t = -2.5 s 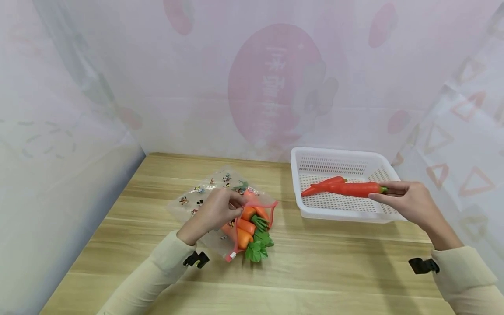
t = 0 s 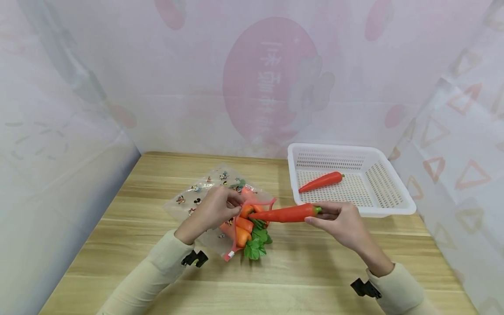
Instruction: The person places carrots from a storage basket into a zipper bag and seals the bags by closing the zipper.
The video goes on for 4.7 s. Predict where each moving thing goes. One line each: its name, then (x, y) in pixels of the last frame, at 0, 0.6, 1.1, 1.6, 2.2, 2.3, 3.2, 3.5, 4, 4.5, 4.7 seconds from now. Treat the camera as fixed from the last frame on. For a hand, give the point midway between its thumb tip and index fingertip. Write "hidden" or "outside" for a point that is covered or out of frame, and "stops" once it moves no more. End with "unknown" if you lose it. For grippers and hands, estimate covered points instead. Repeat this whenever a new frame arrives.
red chili pepper: (287, 214) (274, 219) (264, 221) (255, 222) (248, 220) (246, 220) (242, 217) stops
right hand: (301, 213) (288, 217) (278, 225) (269, 226) (257, 224) (256, 224) (241, 224) (241, 225) (264, 223) (288, 214) (296, 211)

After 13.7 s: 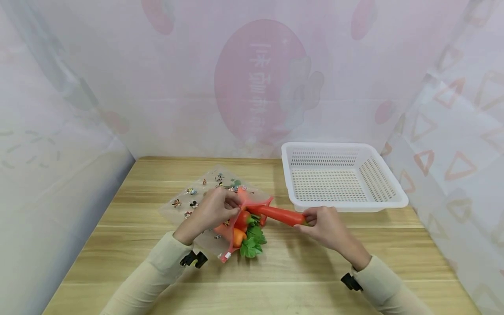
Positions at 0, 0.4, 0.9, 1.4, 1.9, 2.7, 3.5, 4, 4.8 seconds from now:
red chili pepper: (276, 214) (266, 211) (256, 208) (249, 204) (246, 202) stops
left hand: (235, 209) (235, 209) (235, 209) (235, 210) (234, 210) (233, 209) (232, 211) (232, 213) (213, 253)
right hand: (291, 223) (280, 223) (266, 218) (257, 215) (253, 214) (247, 210) (263, 204) stops

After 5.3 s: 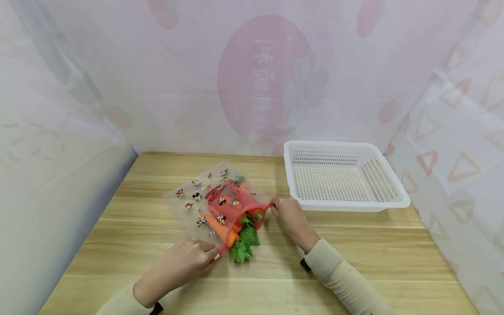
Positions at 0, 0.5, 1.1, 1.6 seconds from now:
red chili pepper: (228, 212) (228, 210) (224, 201) hidden
red chili pepper: (247, 202) (246, 202) (247, 204) (246, 188)
clear cartoon-print zipper bag: (218, 206) (220, 202) (223, 199) (232, 188)
left hand: (208, 257) (202, 245) (187, 225) (181, 193)
right hand: (264, 204) (265, 207) (262, 209) (266, 187)

